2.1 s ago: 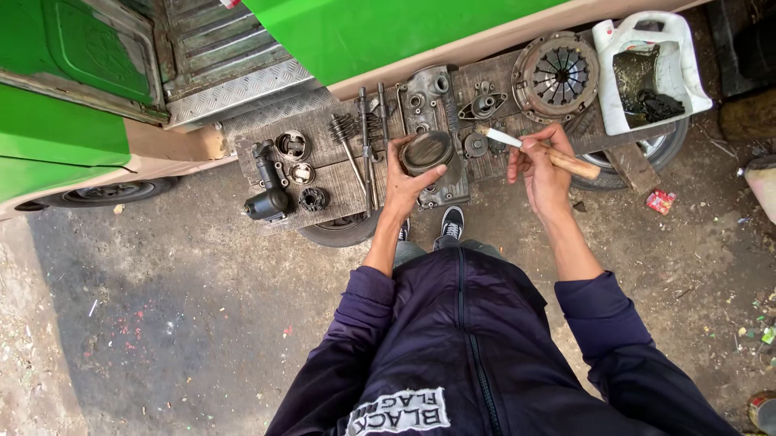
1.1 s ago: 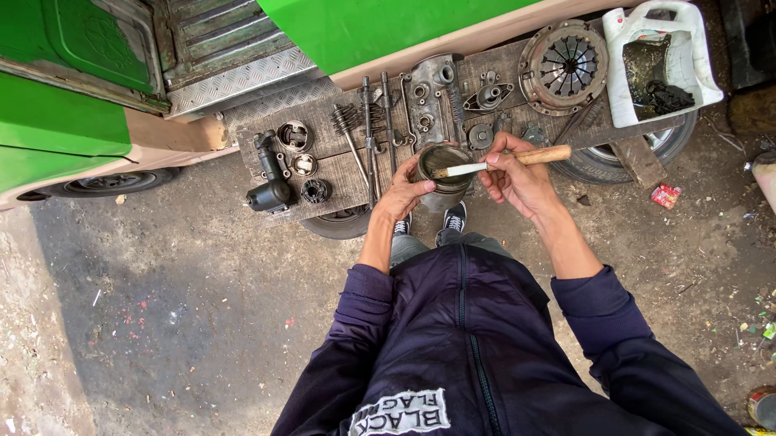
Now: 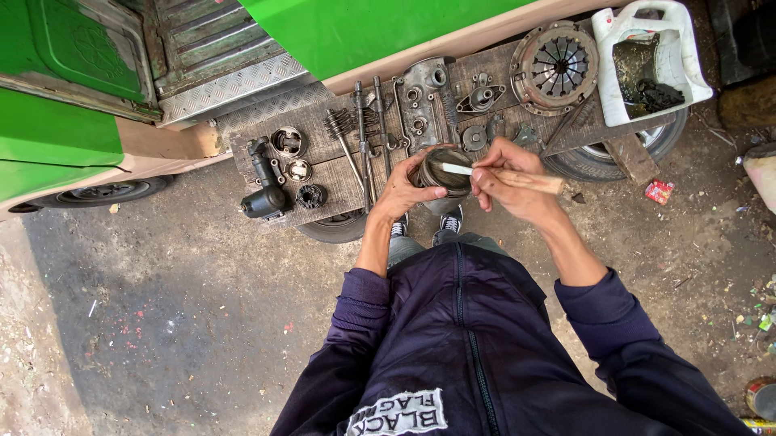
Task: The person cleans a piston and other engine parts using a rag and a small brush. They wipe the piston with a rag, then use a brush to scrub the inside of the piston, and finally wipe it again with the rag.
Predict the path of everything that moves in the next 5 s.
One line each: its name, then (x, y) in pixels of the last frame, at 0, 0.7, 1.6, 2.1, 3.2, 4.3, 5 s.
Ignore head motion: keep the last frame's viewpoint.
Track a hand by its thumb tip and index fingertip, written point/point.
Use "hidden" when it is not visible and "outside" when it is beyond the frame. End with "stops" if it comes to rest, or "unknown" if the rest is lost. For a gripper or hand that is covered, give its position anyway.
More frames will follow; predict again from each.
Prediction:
dirty metal piston: (445, 173) (446, 170) (439, 156) (436, 148) (424, 139) stops
small wooden-handled brush: (495, 177) (493, 168) (501, 152) (508, 177) (495, 171) (511, 140) (504, 134)
left hand: (447, 196)/(449, 149) (445, 196)/(445, 149) (461, 180)/(430, 131) (458, 174)/(418, 121) (447, 164)/(403, 122) (447, 170)/(405, 127) (440, 161)/(399, 119)
right hand: (477, 166)/(485, 169) (478, 159)/(485, 167) (485, 147)/(492, 149) (492, 164)/(498, 171) (481, 165)/(486, 173) (493, 140)/(499, 149) (489, 129)/(490, 139)

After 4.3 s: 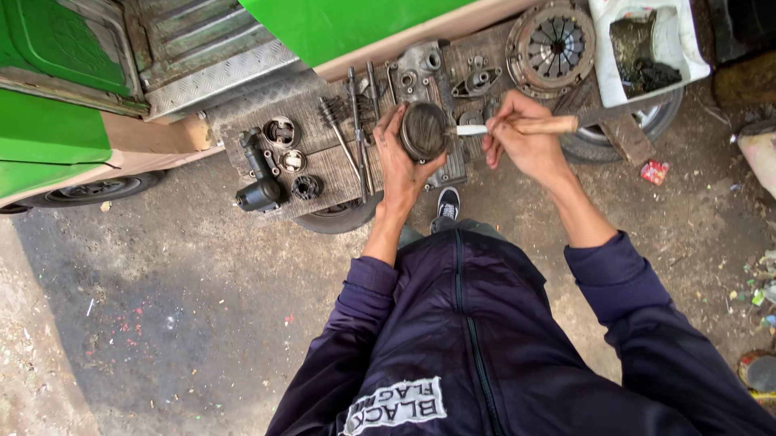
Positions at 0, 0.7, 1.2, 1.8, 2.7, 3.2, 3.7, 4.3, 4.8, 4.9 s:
dirty metal piston: (423, 132) (417, 132) (416, 128) (421, 137) (424, 134) (428, 138) (424, 136) (429, 146) stops
small wooden-handled brush: (510, 127) (504, 121) (498, 122) (503, 138) (507, 118) (509, 118) (488, 128) (498, 114) (502, 131) (500, 126)
left hand: (445, 159)/(401, 115) (438, 149)/(395, 108) (436, 149)/(395, 107) (444, 150)/(399, 108) (447, 159)/(404, 115) (449, 163)/(409, 114) (448, 157)/(400, 111) (448, 172)/(413, 119) stops
right hand: (491, 127)/(498, 136) (488, 116)/(488, 126) (484, 118)/(487, 129) (480, 128)/(487, 136) (490, 115)/(494, 125) (487, 114)/(495, 125) (466, 118)/(475, 124) (475, 118)/(483, 117) (473, 135)/(486, 135) (477, 133)/(489, 137)

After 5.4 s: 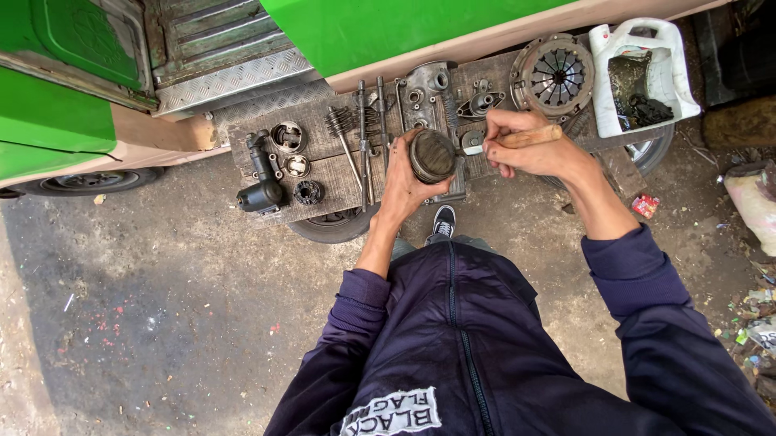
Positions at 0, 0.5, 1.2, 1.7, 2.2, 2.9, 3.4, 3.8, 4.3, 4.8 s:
dirty metal piston: (432, 156) (436, 157) (433, 151) (426, 142) (426, 149) (419, 145) (421, 148) (425, 154) (427, 155) (433, 155)
small wooden-handled brush: (507, 143) (505, 140) (516, 122) (511, 130) (508, 149) (511, 141) (511, 139) (504, 148) (503, 147) (512, 123)
left hand: (453, 179)/(419, 128) (453, 184)/(421, 130) (451, 178)/(416, 127) (450, 174)/(410, 123) (448, 171)/(408, 125) (444, 164)/(398, 125) (443, 167)/(399, 126) (444, 169)/(405, 126) (447, 170)/(405, 127) (453, 180)/(418, 129)
right hand: (485, 147)/(494, 147) (484, 143)/(492, 146) (501, 123)/(501, 130) (501, 132)/(496, 139) (492, 139)/(492, 149) (499, 133)/(500, 139) (498, 129)/(497, 136) (487, 140)/(488, 143) (484, 139)/(488, 146) (488, 120)/(495, 133)

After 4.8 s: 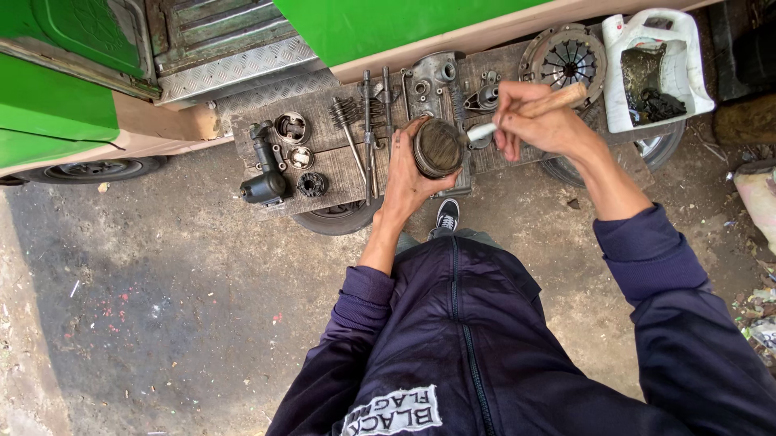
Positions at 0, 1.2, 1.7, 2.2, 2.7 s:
small wooden-handled brush: (520, 115) (506, 108) (507, 116) (511, 118) (514, 115)
right hand: (495, 112)/(502, 126) (483, 110)/(492, 120) (480, 118)/(490, 126) (490, 121)/(496, 130) (490, 115)/(496, 126)

